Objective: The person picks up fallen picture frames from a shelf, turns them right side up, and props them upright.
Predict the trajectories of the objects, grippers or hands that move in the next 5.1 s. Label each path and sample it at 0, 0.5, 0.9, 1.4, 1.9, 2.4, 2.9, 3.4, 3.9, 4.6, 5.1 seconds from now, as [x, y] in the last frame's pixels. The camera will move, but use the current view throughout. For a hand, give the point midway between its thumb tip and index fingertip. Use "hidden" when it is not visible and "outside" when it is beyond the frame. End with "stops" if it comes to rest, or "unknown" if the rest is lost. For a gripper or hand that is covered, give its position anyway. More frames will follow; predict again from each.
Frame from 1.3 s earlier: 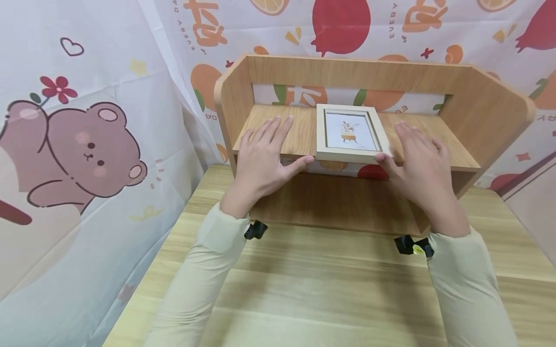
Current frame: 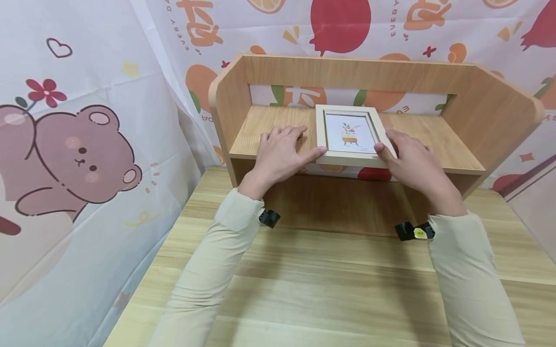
cream picture frame with plant print: [352, 134] [352, 134] [351, 134] [350, 134] [350, 132] [352, 127] [353, 119] [354, 112] [353, 106] [361, 98] [365, 97]
left hand: [301, 137] [304, 140] [307, 142] [307, 142] [308, 143] [309, 142] [308, 139] [309, 136] [307, 133] stops
right hand: [364, 135] [364, 136] [366, 137] [365, 138] [365, 136] [366, 135] [368, 131] [370, 127] stops

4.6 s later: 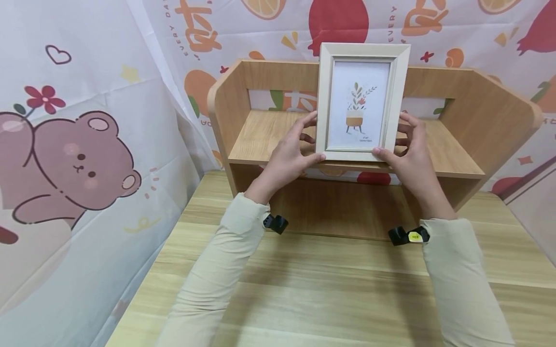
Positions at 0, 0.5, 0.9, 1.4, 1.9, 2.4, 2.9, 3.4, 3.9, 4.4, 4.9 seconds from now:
cream picture frame with plant print: [360, 103] [364, 103] [366, 103] [369, 103] [367, 103] [367, 102] [366, 101] [368, 100] [370, 100] stops
left hand: [308, 134] [308, 135] [307, 137] [306, 137] [305, 137] [305, 138] [308, 140] [311, 141] [315, 142] stops
right hand: [372, 130] [372, 130] [374, 132] [375, 133] [377, 133] [378, 131] [377, 124] [379, 121] stops

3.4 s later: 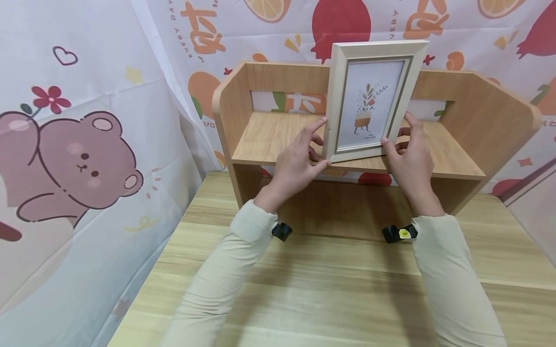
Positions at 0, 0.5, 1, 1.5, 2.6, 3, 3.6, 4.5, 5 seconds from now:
right hand: [382, 122] [381, 120] [381, 119] [382, 120] [395, 105] [392, 64] [362, 48] [346, 62] [349, 61]

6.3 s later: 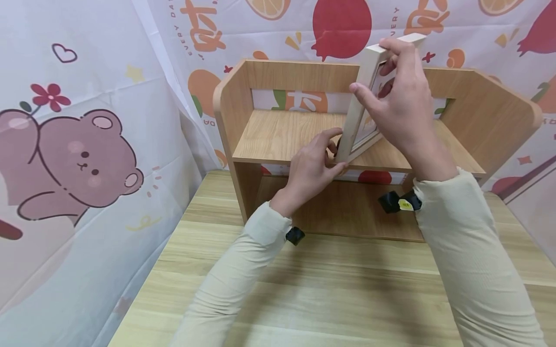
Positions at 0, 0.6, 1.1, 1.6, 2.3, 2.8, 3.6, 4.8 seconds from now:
cream picture frame with plant print: [377, 97] [374, 97] [373, 96] [374, 95] [375, 95] [372, 95] [364, 95] [353, 95]
left hand: [331, 148] [335, 148] [339, 148] [342, 146] [341, 144] [339, 143] [319, 139] [306, 136]
right hand: [354, 62] [359, 63] [361, 60] [364, 60] [367, 61] [366, 60] [352, 60] [331, 61]

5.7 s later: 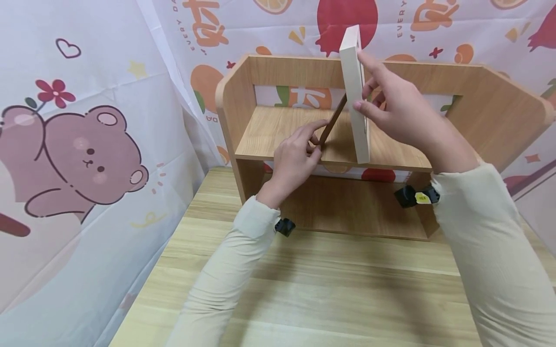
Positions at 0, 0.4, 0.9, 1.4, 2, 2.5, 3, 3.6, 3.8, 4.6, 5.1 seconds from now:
cream picture frame with plant print: [357, 93] [357, 92] [357, 93] [356, 93] [353, 92] [349, 91] stops
left hand: [308, 134] [309, 134] [309, 133] [309, 134] [304, 131] [300, 127] [299, 127] [303, 107] [307, 85] [314, 61] [308, 60]
right hand: [342, 78] [347, 115] [351, 139] [350, 143] [346, 143] [338, 143] [334, 144] [331, 144] [332, 144] [327, 143] [321, 143]

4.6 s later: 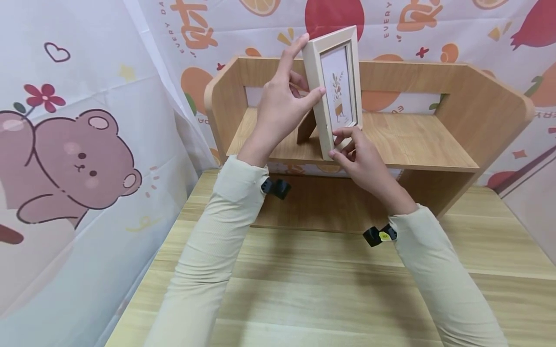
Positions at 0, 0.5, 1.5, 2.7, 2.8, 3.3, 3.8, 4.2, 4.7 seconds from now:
left hand: [301, 62] [296, 62] [288, 58] stops
right hand: [318, 142] [312, 143] [300, 142] [348, 117] [349, 116] [346, 116] [348, 118] [352, 121] [354, 124]

